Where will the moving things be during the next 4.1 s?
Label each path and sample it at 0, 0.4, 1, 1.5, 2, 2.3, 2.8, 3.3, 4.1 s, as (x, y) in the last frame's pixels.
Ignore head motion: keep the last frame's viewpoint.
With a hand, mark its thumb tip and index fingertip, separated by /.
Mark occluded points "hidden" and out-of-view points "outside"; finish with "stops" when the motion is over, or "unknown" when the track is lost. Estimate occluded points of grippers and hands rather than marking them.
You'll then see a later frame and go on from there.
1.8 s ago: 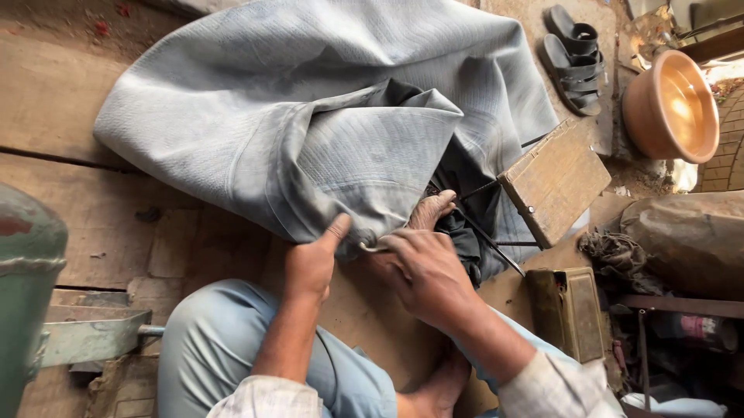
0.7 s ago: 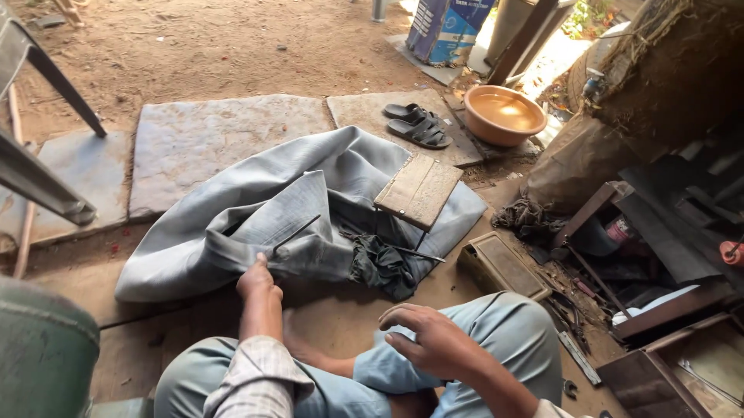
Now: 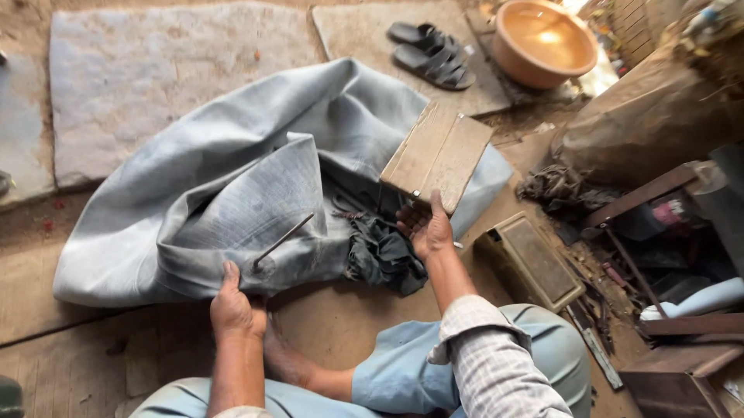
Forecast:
large grey inner tube: (273, 186) (268, 190) (255, 196) (255, 187) (258, 195) (266, 190) (259, 195) (315, 152) (283, 177)
small wooden stool: (437, 157) (437, 157) (437, 157) (437, 157) (437, 157) (439, 162) (452, 145) (383, 325) (318, 299)
dark green rag: (384, 255) (391, 256) (462, 308) stops
left hand: (226, 260)/(241, 254) (228, 263)/(242, 257) (222, 263)/(238, 259) (229, 262)/(245, 263) (231, 261)/(247, 261) (242, 268)/(257, 261) (226, 230)/(238, 243) (247, 100)/(260, 108) (233, 222)/(245, 218)
right hand: (439, 194)/(411, 202) (407, 258)/(406, 259) (452, 275)/(456, 278) (386, 275)/(394, 276) (430, 185)/(422, 189) (438, 201)/(422, 208) (485, 187)/(486, 187) (473, 285)/(460, 275) (382, 285)/(377, 294)

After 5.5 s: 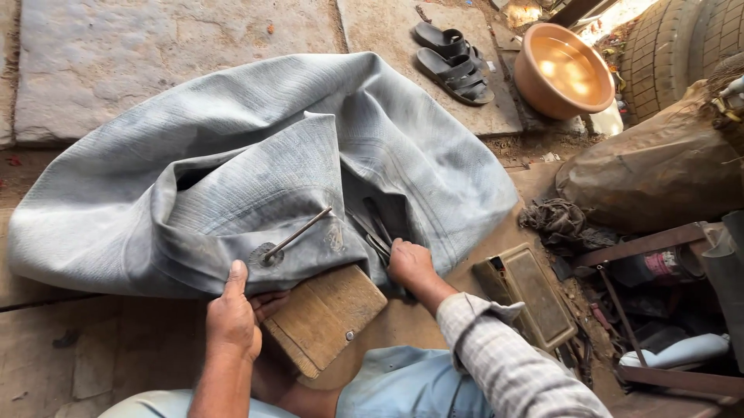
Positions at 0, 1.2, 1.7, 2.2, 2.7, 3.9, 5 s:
large grey inner tube: (273, 180) (271, 205) (262, 185) (305, 200) (313, 203) (296, 212) (314, 195)
dark metal pincers: (381, 229) (464, 325) stops
left hand: (235, 263)/(262, 272) (233, 269)/(254, 265) (218, 256)/(238, 244) (307, 301)/(322, 314) (352, 331)/(345, 338) (344, 307)/(333, 265) (326, 300)/(309, 282)
right hand: (391, 262)/(399, 252) (512, 328)/(513, 322) (383, 273)/(388, 260) (491, 197)/(483, 187) (384, 266)/(369, 245) (348, 316)/(338, 333) (338, 289)/(351, 279)

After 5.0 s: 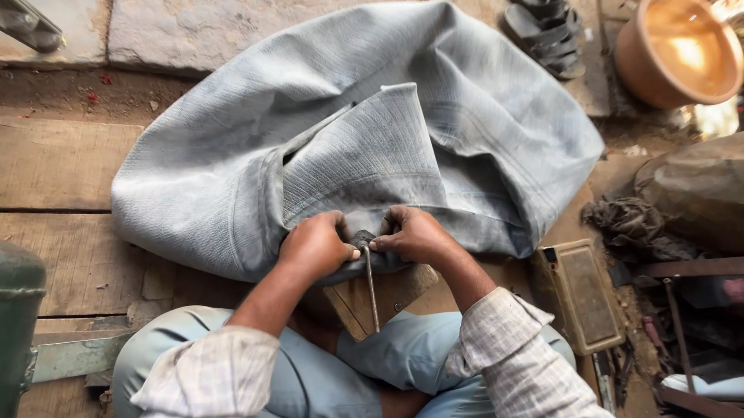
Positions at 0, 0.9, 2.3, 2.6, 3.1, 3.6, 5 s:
large grey inner tube: (360, 145) (375, 151) (425, 158) (382, 152) (366, 160) (342, 142) (321, 140)
long metal tool with loop handle: hidden hidden outside (617, 360) (720, 237) (517, 152) (471, 151)
left hand: (358, 254)/(344, 233) (354, 260)/(341, 255) (340, 242)/(331, 242) (343, 252)/(337, 250) (357, 250)/(350, 242) (354, 247)/(349, 242) (348, 236)/(347, 235)
right hand: (372, 245)/(387, 238) (370, 257)/(387, 248) (529, 386)/(534, 380) (594, 365)/(597, 359) outside (574, 135)/(499, 144) (494, 104)/(429, 117)

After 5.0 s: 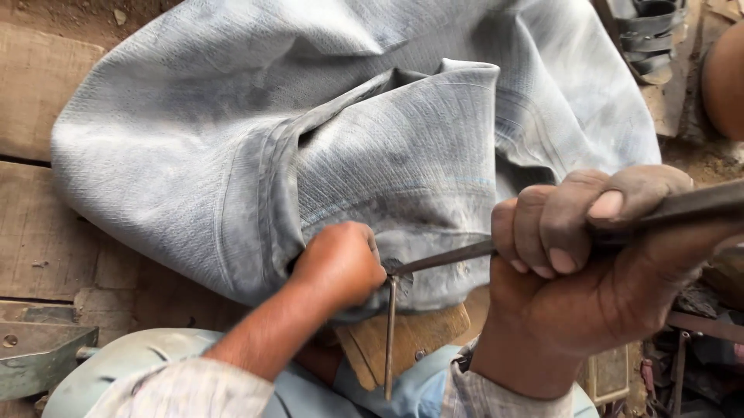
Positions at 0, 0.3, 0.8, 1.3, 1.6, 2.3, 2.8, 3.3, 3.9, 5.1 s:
large grey inner tube: (355, 134) (366, 135) (366, 127) (365, 126) (371, 129) (414, 147) (414, 149) (418, 139) (403, 138) (330, 136)
long metal tool with loop handle: (593, 230) (572, 233) (580, 228) (567, 234) (571, 241) (704, 372) (654, 362) (644, 380) (644, 382) (606, 301)
left hand: (374, 268)/(372, 265) (378, 271)/(374, 269) (384, 266)/(376, 265) (380, 265)/(376, 263) (381, 266)/(375, 263) (392, 276)/(404, 267) (392, 277)/(402, 267) (391, 277)/(404, 268) (388, 275)/(400, 266) (374, 273)/(392, 267)
right hand: (729, 233)/(596, 215) (642, 256)/(527, 269) (682, 221)/(573, 232) (631, 227)/(556, 233) (634, 239)/(570, 236) (699, 382)/(574, 300) outside/(740, 393) outside/(740, 405) outside/(740, 409) outside/(672, 337)

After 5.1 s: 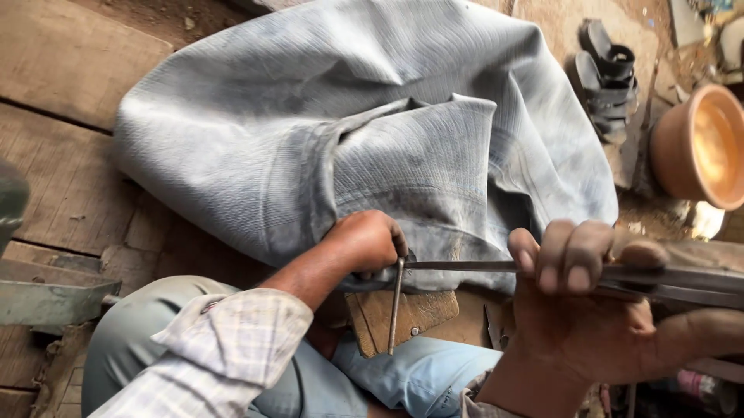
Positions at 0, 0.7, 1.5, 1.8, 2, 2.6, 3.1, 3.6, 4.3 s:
large grey inner tube: (372, 139) (348, 136) (352, 134) (346, 133) (347, 130) (352, 140) (347, 136) (395, 130) (412, 137)
long metal tool with loop handle: (581, 274) (577, 253) (537, 220) (540, 205) (544, 173) (520, 198) (506, 197) (490, 216) (520, 255)
left hand: (388, 259)/(403, 257) (392, 257)/(399, 244) (395, 254)/(405, 248) (491, 260)/(477, 256) (475, 235)/(486, 233) (402, 264)/(405, 237) (401, 264)/(409, 245) (459, 277)/(452, 218) (445, 251)/(448, 235)
right hand: (731, 322)/(626, 270) (694, 261)/(674, 282) (655, 186)/(629, 224) (627, 191)/(546, 199) (667, 202)/(544, 147) (553, 185)/(580, 95) (624, 194)/(538, 161) (521, 208)/(475, 146) (557, 356)/(460, 198)

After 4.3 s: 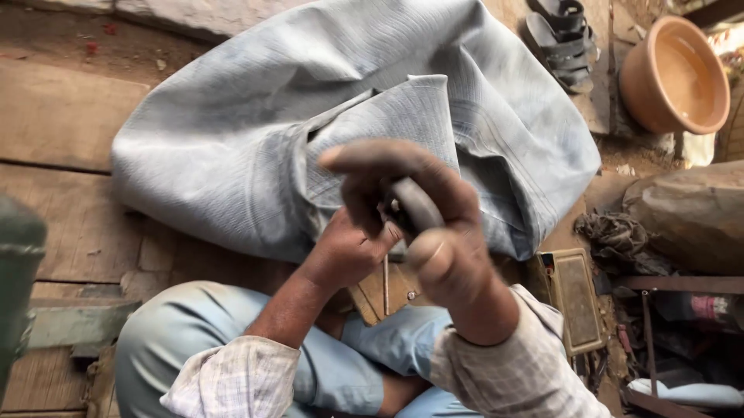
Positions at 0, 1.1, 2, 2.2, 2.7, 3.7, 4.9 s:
large grey inner tube: (349, 125) (353, 136) (394, 143) (402, 146) (401, 145) (376, 142) (380, 137)
long metal tool with loop handle: (409, 207) (424, 246) (655, 302) (609, 296) (590, 297) (570, 280) (592, 169)
left hand: (402, 227)/(404, 211) (368, 250)/(369, 228) (374, 262)/(379, 230) (378, 266)/(382, 244) (381, 260)/(377, 245) (369, 253)/(377, 242) (371, 256)/(367, 242)
right hand: (438, 287)/(362, 168) (487, 285)/(381, 220) outside/(596, 252) outside/(630, 268) (707, 314)/(613, 274) outside/(577, 284) (692, 170)/(596, 170)

